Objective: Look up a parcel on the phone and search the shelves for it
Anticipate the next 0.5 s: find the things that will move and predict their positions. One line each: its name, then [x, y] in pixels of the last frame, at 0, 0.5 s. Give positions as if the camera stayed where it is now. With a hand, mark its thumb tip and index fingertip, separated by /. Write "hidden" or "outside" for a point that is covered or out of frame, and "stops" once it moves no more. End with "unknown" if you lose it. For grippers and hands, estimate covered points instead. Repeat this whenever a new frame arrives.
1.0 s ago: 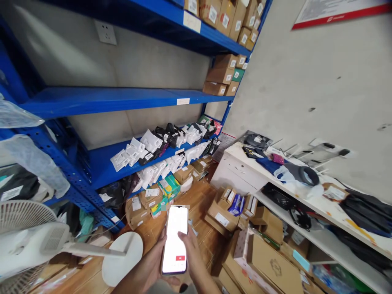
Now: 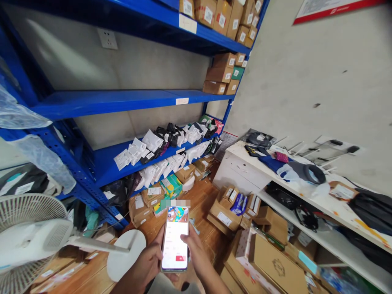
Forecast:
left hand: [162, 256]/[171, 221] [155, 253]/[163, 220]
right hand: [180, 236]/[177, 223] [171, 235]/[171, 222]

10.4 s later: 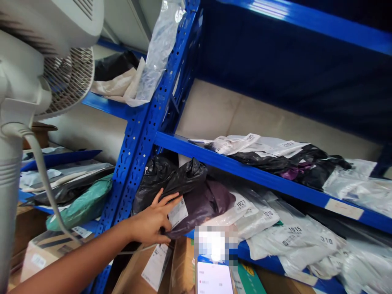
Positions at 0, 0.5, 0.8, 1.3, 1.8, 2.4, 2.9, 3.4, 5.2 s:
smartphone: hidden hidden hidden [169, 253] [168, 254] [162, 252] [160, 252] hidden outside
left hand: [173, 237]/[170, 235] [173, 212]/[169, 199] [165, 209]/[166, 201] [159, 209]/[165, 201] [160, 209]/[164, 198] [158, 207]/[163, 197] [159, 208]/[164, 199] [165, 212]/[164, 202] [165, 212]/[163, 202]

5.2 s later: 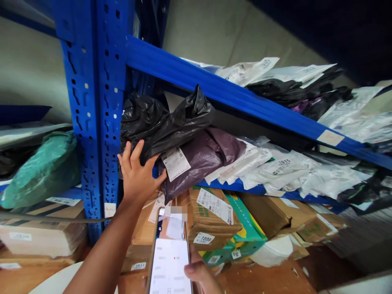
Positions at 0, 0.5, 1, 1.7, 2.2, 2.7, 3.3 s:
smartphone: [171, 255] [172, 226] [173, 198] [167, 196] [174, 205] [190, 232] [190, 243]
left hand: [162, 167]/[158, 157] [163, 167]/[158, 154] [147, 161]/[148, 140] [151, 162]/[154, 144] [153, 162]/[156, 152] [158, 163]/[155, 152] [159, 164]/[155, 151]

